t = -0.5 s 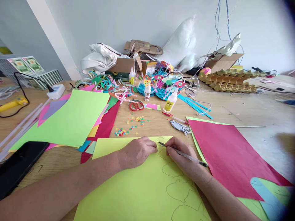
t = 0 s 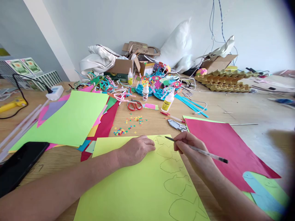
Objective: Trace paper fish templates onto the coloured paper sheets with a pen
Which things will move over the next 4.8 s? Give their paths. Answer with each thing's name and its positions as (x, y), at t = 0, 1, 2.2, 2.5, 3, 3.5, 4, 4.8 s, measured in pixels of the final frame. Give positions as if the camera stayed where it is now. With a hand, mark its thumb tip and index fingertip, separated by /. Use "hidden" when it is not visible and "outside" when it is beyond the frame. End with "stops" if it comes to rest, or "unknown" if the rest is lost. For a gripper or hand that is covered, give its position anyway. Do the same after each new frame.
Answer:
clear ballpoint pen with black ends: (196, 149) (189, 164) (191, 167) (195, 167) (190, 165) (187, 164) (195, 167) (187, 164)
left hand: (147, 148)/(155, 151) (152, 162)/(156, 164) stops
right hand: (176, 144)/(175, 142) (172, 155)/(171, 156) (174, 158)/(173, 160) (177, 161)/(176, 163) (174, 156)/(172, 157) (171, 156)/(170, 157) (177, 161)/(176, 162) (171, 156)/(169, 157)

